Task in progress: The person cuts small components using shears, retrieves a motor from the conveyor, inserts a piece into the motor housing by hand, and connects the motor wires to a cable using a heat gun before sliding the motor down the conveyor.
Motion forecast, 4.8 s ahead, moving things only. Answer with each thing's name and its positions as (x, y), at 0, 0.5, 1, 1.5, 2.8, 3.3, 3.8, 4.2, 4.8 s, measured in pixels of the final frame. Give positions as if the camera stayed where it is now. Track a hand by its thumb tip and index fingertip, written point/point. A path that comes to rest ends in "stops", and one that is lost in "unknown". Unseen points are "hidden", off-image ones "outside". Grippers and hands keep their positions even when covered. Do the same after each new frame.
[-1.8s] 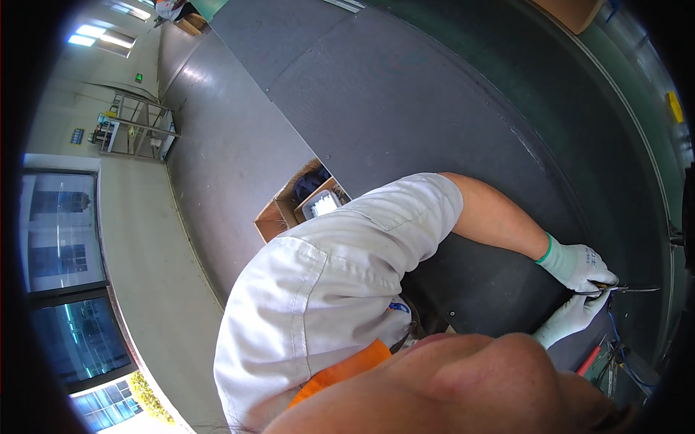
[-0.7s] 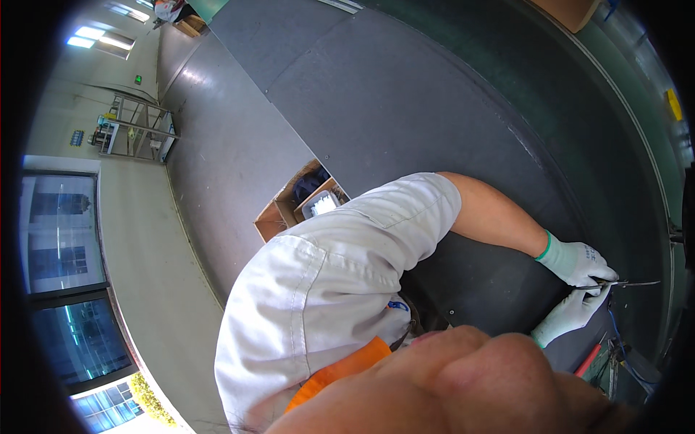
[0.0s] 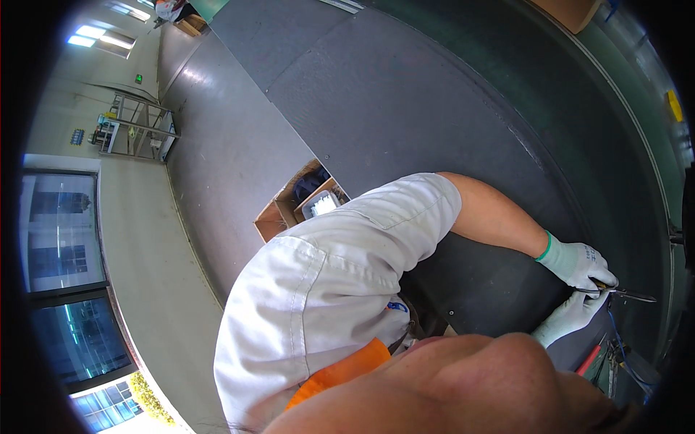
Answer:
metal shears with a yellow grip: (612, 290) (614, 289) (614, 289) (607, 305) (540, 311) (539, 310) (538, 310) (551, 261) (529, 198)
left hand: (593, 297)/(608, 289) (593, 298)/(607, 287) (593, 299)/(607, 288) (605, 261)/(614, 260) (607, 267)/(613, 266) (607, 267)/(613, 264) (606, 267)/(612, 264) (606, 229)/(618, 206) (378, 120)/(360, 99)
right hand: (590, 283)/(609, 283) (593, 281)/(609, 282) (591, 283)/(608, 283) (594, 289)/(610, 285) (531, 282)/(557, 271) (528, 279)/(554, 268) (528, 280)/(553, 272) (547, 264)/(567, 243) (534, 226)/(554, 203)

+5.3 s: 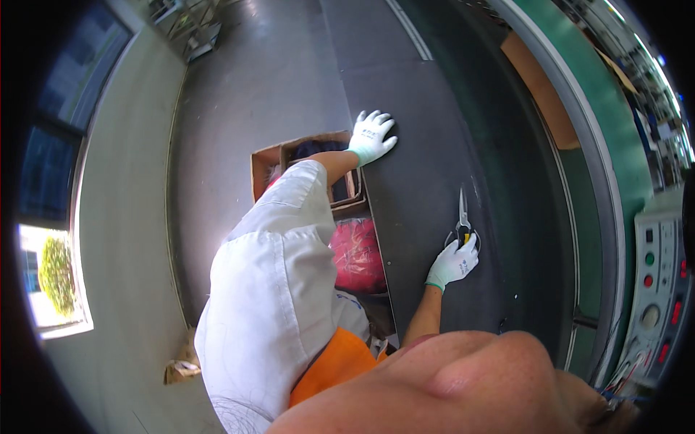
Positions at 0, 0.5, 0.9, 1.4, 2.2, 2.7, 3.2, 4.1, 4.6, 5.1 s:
metal shears with a yellow grip: (464, 222) (475, 225) (413, 223) (356, 127) (320, 4) outside outside outside outside outside
left hand: (394, 139)/(392, 120) (382, 204)/(385, 198) (197, 202)/(202, 205) (207, 134)/(213, 135) (223, 58)/(224, 62) (273, 8)/(275, 11) outside outside stops
right hand: (459, 242)/(475, 233) (469, 244)/(484, 237) (406, 226)/(412, 237) (351, 136)/(350, 135) (311, 9)/(318, 8) outside outside outside outside outside

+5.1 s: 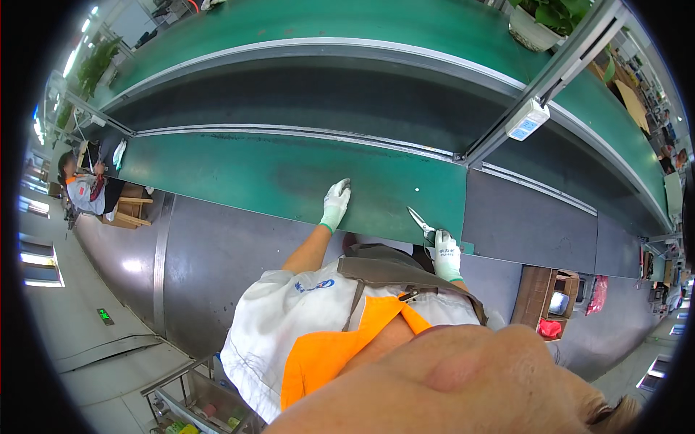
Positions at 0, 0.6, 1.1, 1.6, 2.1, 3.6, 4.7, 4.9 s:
metal shears with a yellow grip: (427, 229) (462, 278) (466, 283) (465, 307) (471, 264) (458, 271) (465, 260) (471, 244)
left hand: (347, 187)/(348, 180) (335, 189)/(314, 187) unknown
right hand: (440, 250)/(440, 230) (455, 293)/(468, 277) (458, 301)/(468, 286) (455, 316)/(465, 304) (461, 278)/(474, 266) (450, 277)/(455, 271) (459, 267)/(454, 264) (463, 251)/(455, 245)

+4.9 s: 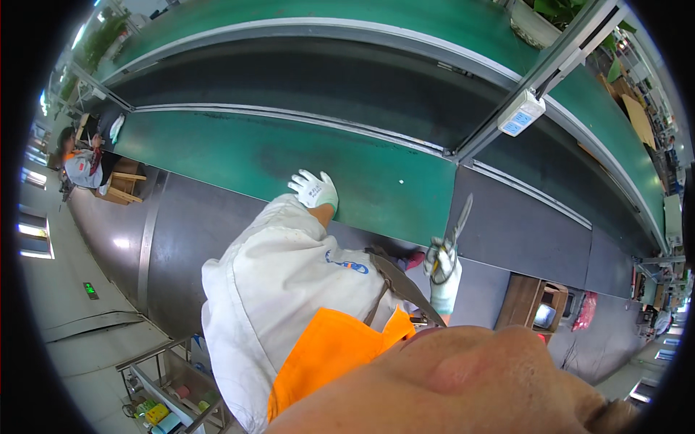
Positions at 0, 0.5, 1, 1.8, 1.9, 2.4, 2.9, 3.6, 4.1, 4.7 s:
metal shears with a yellow grip: (452, 241) (437, 235) (442, 224) (434, 262) (434, 271) (421, 272) (439, 280) (481, 292) (482, 281) (455, 374)
left hand: (321, 175)/(299, 172) (319, 174)/(297, 171) (318, 174)/(295, 171) (319, 174)/(297, 171) (320, 175)/(298, 172) (316, 173)/(295, 172) (309, 170)/(290, 168) (336, 169)/(328, 166) (447, 196)/(443, 178) (477, 219)/(475, 205)
right hand: (443, 248)/(435, 241) (433, 245)/(423, 240) (432, 238)/(428, 228) (427, 265)/(428, 261) (425, 274)/(426, 272) (410, 276)/(414, 272) (425, 283)/(429, 278) (469, 292)/(473, 290) (477, 289)/(477, 289) (450, 369)/(444, 368)

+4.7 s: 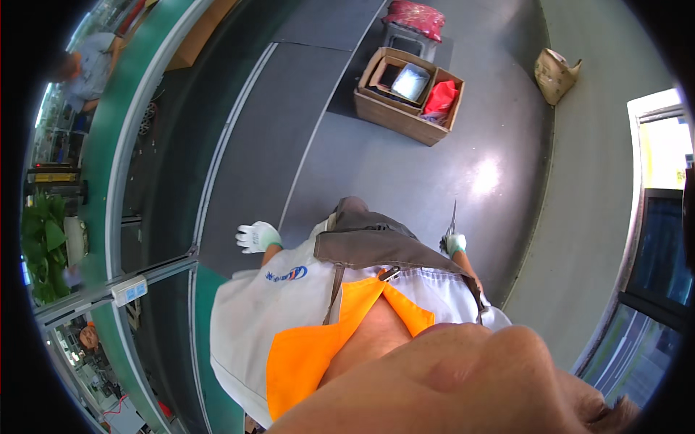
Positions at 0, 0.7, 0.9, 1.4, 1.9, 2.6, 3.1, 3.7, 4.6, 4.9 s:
metal shears with a yellow grip: (453, 226) (495, 204) (515, 182) (526, 128) (531, 88) (502, 23) outside outside outside outside
left hand: (251, 226)/(239, 228) (329, 187)/(320, 189) (376, 142)/(374, 145) (433, 105)/(432, 112) (462, 94)/(457, 95) (438, 9)/(436, 13) outside outside outside outside
right hand: (443, 232)/(440, 238) (485, 208)/(484, 211) (504, 185)/(506, 187) (536, 177)/(537, 181) (529, 95)/(528, 97) (505, 26)/(507, 28) outside outside outside outside

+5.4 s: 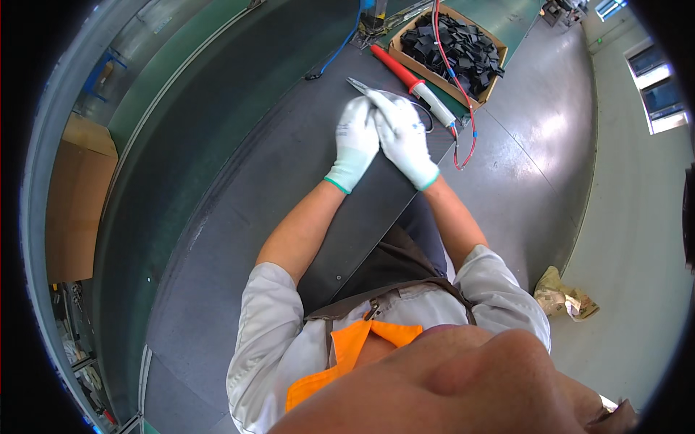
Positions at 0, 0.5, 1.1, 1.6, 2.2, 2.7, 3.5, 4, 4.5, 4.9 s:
left hand: (372, 111)/(372, 98) (353, 101)/(351, 86) (291, 96)/(279, 78) (285, 105)/(274, 87) stops
right hand: (379, 114)/(371, 93) (365, 112)/(362, 98) (312, 83)/(302, 72) (283, 89)/(270, 81) stops

